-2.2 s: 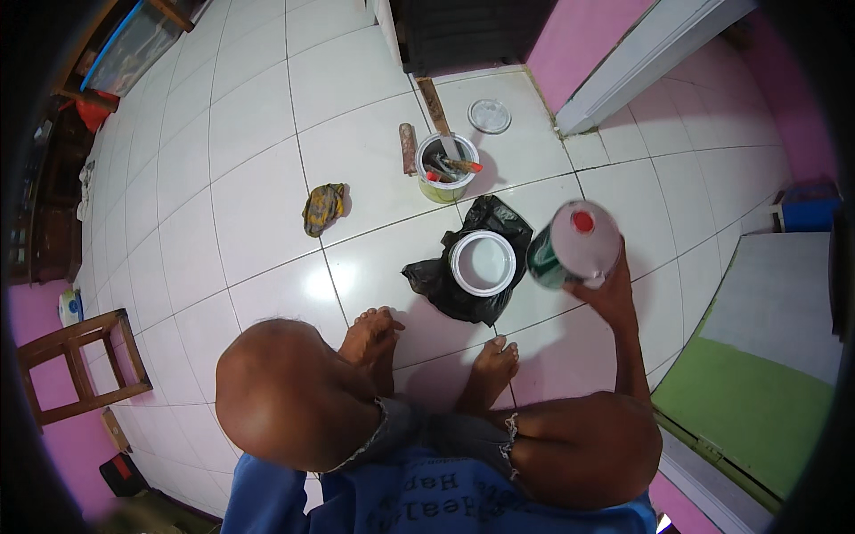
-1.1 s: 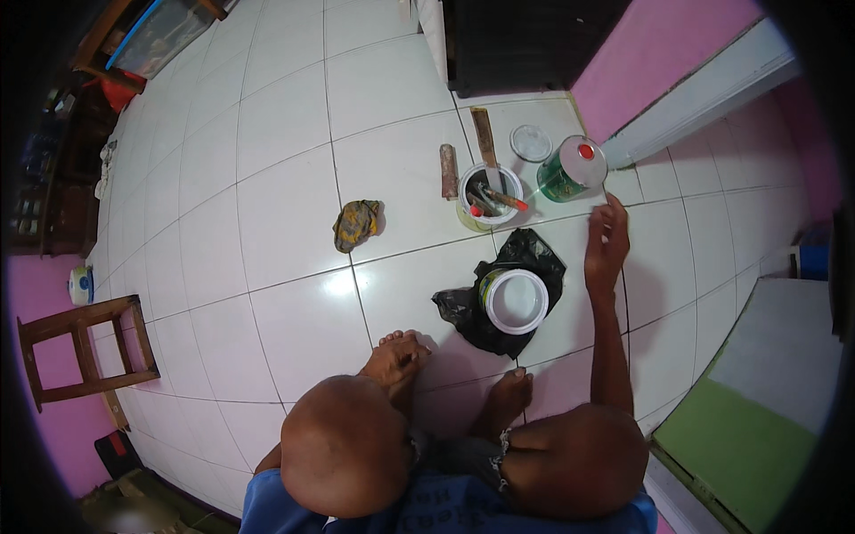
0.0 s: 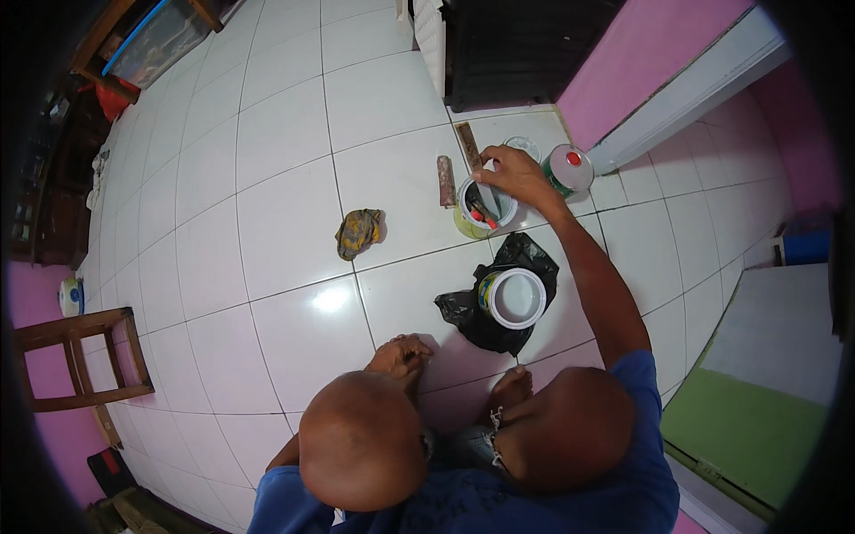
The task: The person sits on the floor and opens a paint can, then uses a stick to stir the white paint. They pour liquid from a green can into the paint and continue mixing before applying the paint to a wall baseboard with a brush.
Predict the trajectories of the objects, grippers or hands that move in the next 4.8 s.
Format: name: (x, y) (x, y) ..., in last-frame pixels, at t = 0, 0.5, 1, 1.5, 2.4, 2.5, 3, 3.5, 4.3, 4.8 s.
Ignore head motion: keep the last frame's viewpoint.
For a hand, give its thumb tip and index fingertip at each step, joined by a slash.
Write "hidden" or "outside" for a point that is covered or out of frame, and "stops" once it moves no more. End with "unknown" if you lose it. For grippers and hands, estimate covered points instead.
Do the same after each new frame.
wooden stirring stick: (477, 167) (521, 173) (560, 188) (555, 270) (543, 287) (539, 289) (539, 293) (541, 284) (536, 287) (543, 271)
left hand: (420, 361)/(428, 356) (474, 364)/(480, 350) (495, 348)/(508, 322) (483, 335)/(489, 313) (503, 314)/(483, 260) stops
right hand: (478, 175)/(487, 163) (516, 178)/(515, 166) (563, 184)/(563, 170) (553, 273)/(551, 266) (537, 291)/(537, 286) (532, 292)/(531, 286) (531, 295)/(530, 290) (532, 288)/(530, 279) (527, 290)/(525, 281) (535, 275)/(535, 269)

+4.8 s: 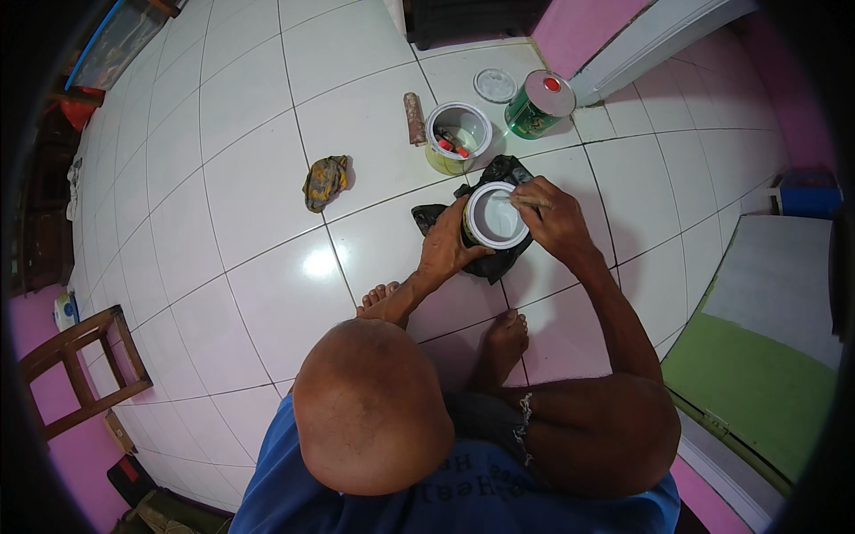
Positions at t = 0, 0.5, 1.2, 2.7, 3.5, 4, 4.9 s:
wooden stirring stick: (525, 200) (523, 200) (527, 203) (553, 204) (521, 226) (526, 229) (520, 197)
right hand: (518, 208)/(518, 202) (512, 207)/(511, 202) (518, 210)/(521, 203) (562, 203)/(558, 201) (514, 228)/(514, 223) (519, 232)/(517, 226) (511, 208)/(509, 203)

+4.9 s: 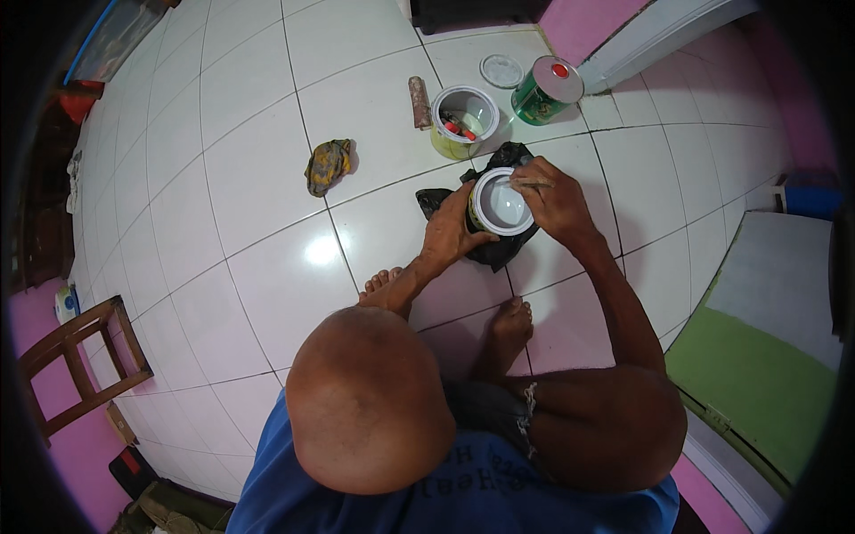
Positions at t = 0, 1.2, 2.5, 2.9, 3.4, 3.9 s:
wooden stirring stick: (526, 183) (524, 178) (532, 190) (521, 196) (525, 212) (530, 182)
right hand: (517, 194)/(515, 189) (515, 191)/(509, 184) (527, 197)/(526, 192) (514, 200)/(509, 194) (519, 219)/(517, 214) (522, 189)/(519, 185)

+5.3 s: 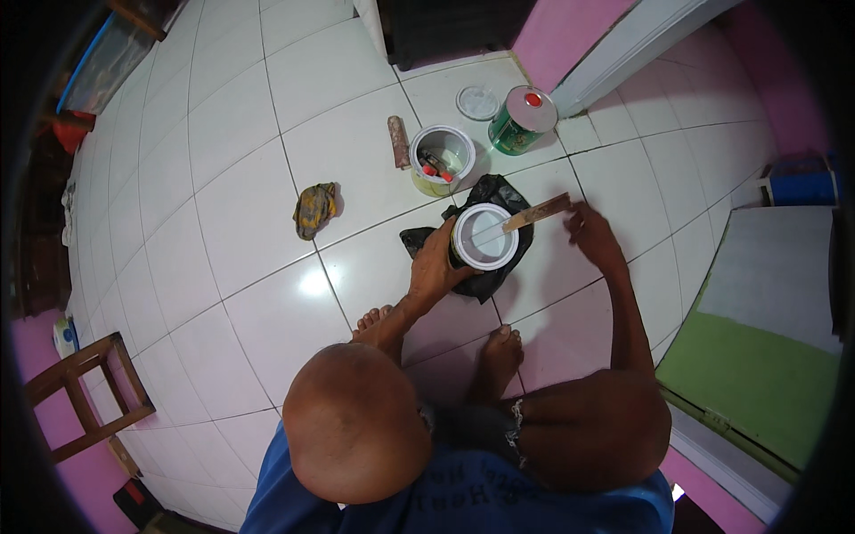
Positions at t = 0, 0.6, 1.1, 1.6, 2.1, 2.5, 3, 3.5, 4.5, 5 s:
green metal can with red spout: (522, 120) (524, 126) (616, 256) (544, 289) (535, 294) (535, 296) (536, 299) (538, 301) (544, 307) (542, 307)
right hand: (554, 221)/(563, 207) (518, 136)/(555, 99) (625, 290)/(638, 207) (545, 308)/(553, 245) (521, 297)/(524, 249) (515, 293)/(523, 248) (511, 294)/(521, 256) (510, 294)/(518, 261) (515, 296)/(517, 262) (515, 294)/(519, 256)

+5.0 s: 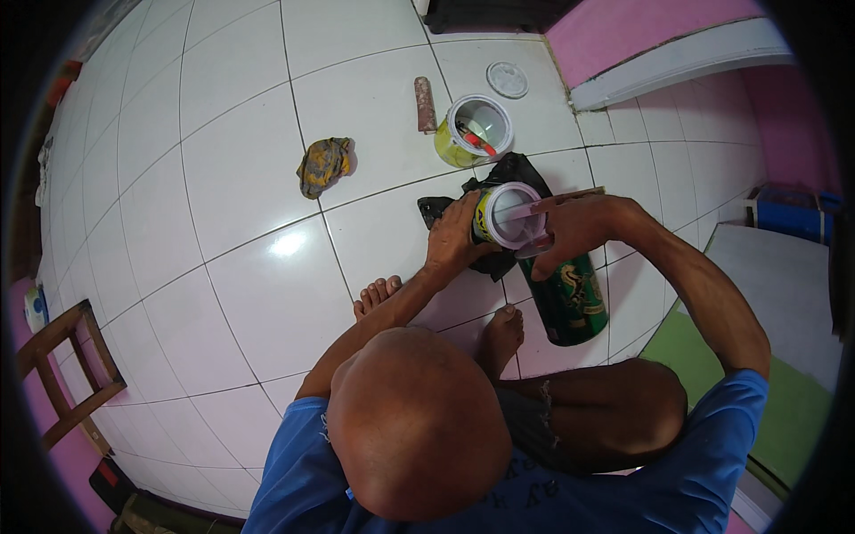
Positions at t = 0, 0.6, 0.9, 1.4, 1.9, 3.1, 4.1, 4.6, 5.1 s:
green metal can with red spout: (566, 292) (577, 278) (621, 129) (460, 47) (462, 55) stops
right hand: (542, 277)/(541, 239) (596, 314)/(604, 228) (629, 183)/(658, 71) (463, 66)/(484, 18) (515, 44)/(525, 25) (540, 221)/(536, 212) (543, 220)/(542, 211) (538, 214)/(537, 204) (537, 214)/(538, 204)

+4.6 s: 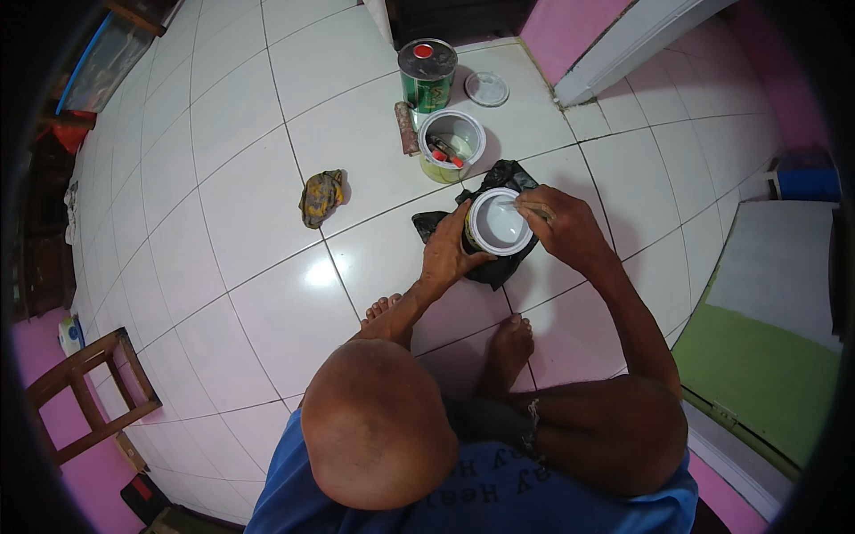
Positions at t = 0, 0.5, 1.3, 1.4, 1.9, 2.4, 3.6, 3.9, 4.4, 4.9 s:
wooden stirring stick: (530, 207) (532, 205) (521, 237) (516, 227) (517, 227) (516, 232) (535, 199) (519, 236) (515, 232) (528, 212)
right hand: (523, 218)/(521, 207) (521, 218)/(522, 208) (513, 243)/(512, 233) (509, 237)/(507, 226) (511, 235)/(512, 226) (511, 238)/(510, 232) (527, 210)/(526, 204) (513, 243)/(510, 237) (511, 241)/(506, 233) (518, 218)/(519, 208)

